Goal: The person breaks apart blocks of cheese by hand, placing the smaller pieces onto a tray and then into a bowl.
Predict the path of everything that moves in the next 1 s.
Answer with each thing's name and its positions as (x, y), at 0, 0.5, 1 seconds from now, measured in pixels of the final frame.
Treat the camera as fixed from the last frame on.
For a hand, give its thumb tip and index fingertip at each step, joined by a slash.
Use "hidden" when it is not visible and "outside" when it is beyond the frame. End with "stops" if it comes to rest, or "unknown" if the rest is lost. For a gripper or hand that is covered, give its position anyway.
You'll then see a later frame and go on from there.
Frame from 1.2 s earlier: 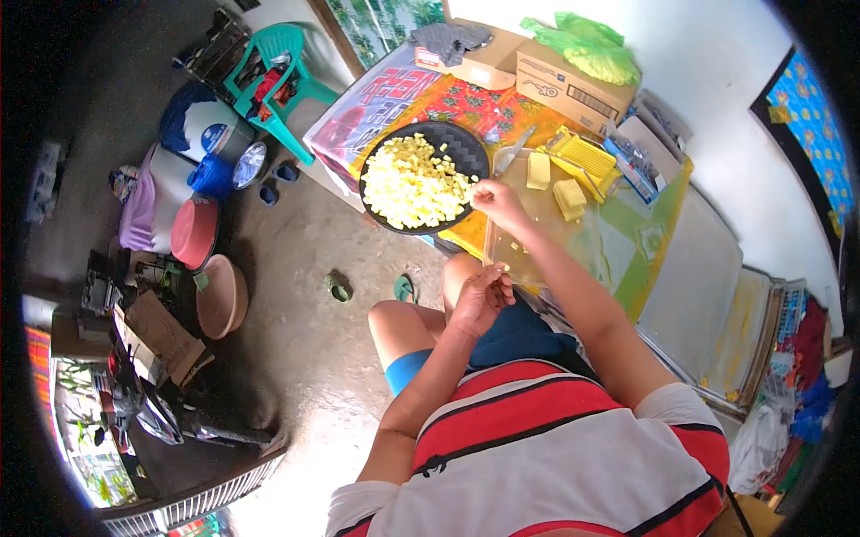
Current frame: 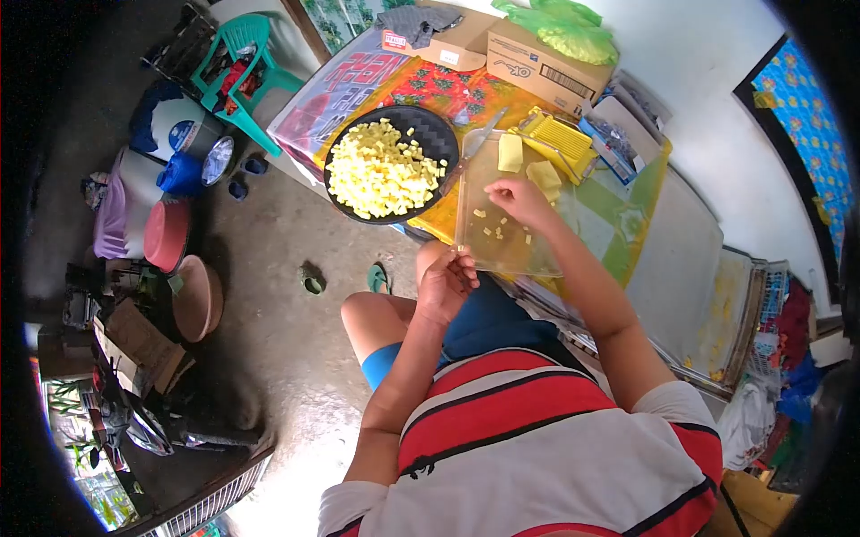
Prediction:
small yellow cheese piece: (504, 220) (496, 229) (485, 241)
left hand: (453, 250)/(465, 252) (454, 249)/(466, 248) (463, 249)/(475, 237)
right hand: (491, 198)/(487, 192) (503, 221)/(501, 212) (494, 248)/(487, 232)

